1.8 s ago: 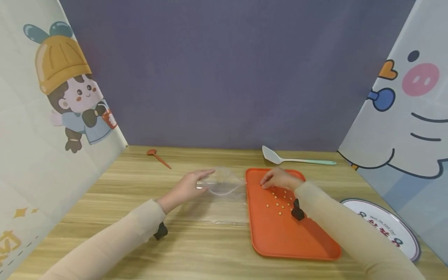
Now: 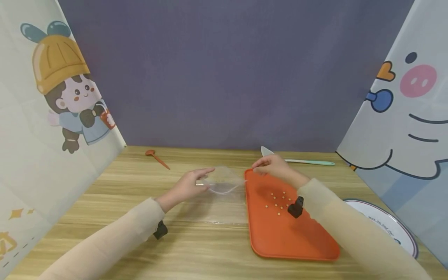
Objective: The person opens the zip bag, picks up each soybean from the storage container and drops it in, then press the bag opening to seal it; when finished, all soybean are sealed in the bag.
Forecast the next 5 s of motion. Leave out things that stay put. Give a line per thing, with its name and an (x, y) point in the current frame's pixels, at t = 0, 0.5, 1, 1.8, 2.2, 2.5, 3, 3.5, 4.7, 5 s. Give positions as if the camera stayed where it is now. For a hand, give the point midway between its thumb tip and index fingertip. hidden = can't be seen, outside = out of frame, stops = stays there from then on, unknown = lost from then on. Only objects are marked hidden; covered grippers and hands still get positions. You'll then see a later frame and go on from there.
small yellow soybean: (283, 193) (283, 193) (283, 193) (287, 189) (280, 184) (269, 178) (245, 170) (230, 170) hidden hidden
right hand: (255, 170) (275, 177) (288, 192) (288, 189) (282, 183) (271, 178) (247, 171) (231, 170) (272, 189) (273, 194)

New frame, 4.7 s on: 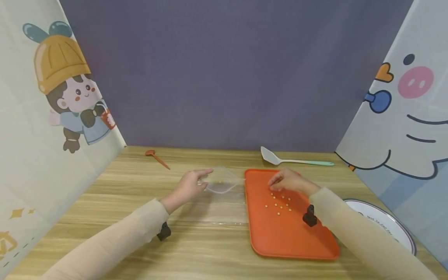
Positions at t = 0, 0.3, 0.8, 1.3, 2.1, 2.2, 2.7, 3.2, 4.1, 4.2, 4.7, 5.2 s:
small yellow soybean: (272, 194) (272, 194) (271, 193) (270, 187) (241, 167) (237, 168) (230, 167) (224, 169) hidden hidden hidden hidden
right hand: (272, 188) (273, 194) (274, 194) (273, 187) (243, 168) (239, 167) (231, 169) (226, 171) (261, 173) (266, 175) (284, 190) (286, 198)

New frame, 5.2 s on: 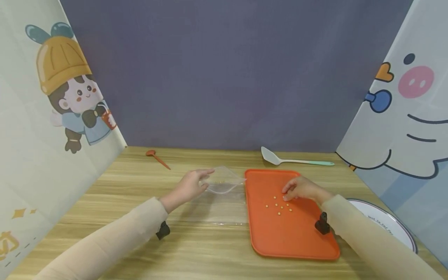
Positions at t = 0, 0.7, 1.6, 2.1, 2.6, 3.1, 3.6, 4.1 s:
small yellow soybean: (283, 197) (282, 197) (262, 171) (235, 170) hidden hidden hidden hidden
right hand: (286, 198) (285, 198) (263, 172) (236, 171) (240, 169) (270, 176) (292, 199) (292, 202)

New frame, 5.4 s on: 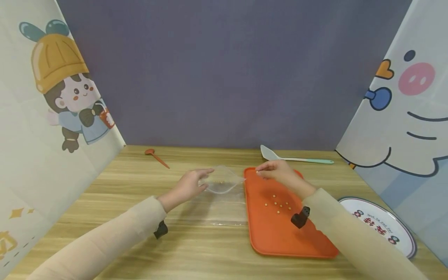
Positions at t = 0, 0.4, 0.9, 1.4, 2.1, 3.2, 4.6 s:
small yellow soybean: (258, 171) (237, 169) hidden hidden hidden hidden hidden
small yellow soybean: (274, 196) (274, 196) (274, 196) (274, 196) (274, 196) (275, 191) (226, 168)
right hand: (259, 173) (238, 170) (232, 169) (261, 173) (277, 195) (276, 191) (227, 170)

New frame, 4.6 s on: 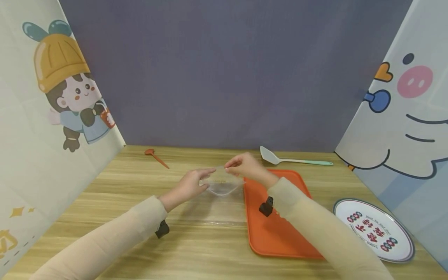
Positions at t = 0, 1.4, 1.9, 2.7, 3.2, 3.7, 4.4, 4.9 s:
small yellow soybean: (265, 205) (265, 205) (265, 205) (262, 194) (251, 180) (231, 172) hidden hidden
right hand: (227, 170) (267, 195) (266, 206) (265, 196) (252, 182) (232, 174) (245, 172) (274, 181)

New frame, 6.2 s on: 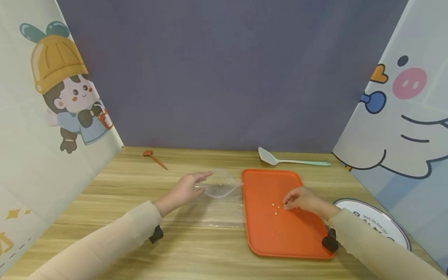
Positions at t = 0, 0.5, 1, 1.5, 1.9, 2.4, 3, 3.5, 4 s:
small yellow soybean: (284, 205) (284, 204) (282, 204) (282, 195) (272, 178) (245, 173) (224, 173) hidden hidden
right hand: (286, 208) (286, 207) (284, 206) (284, 196) (273, 179) (248, 173) (225, 175) (240, 174) (270, 179)

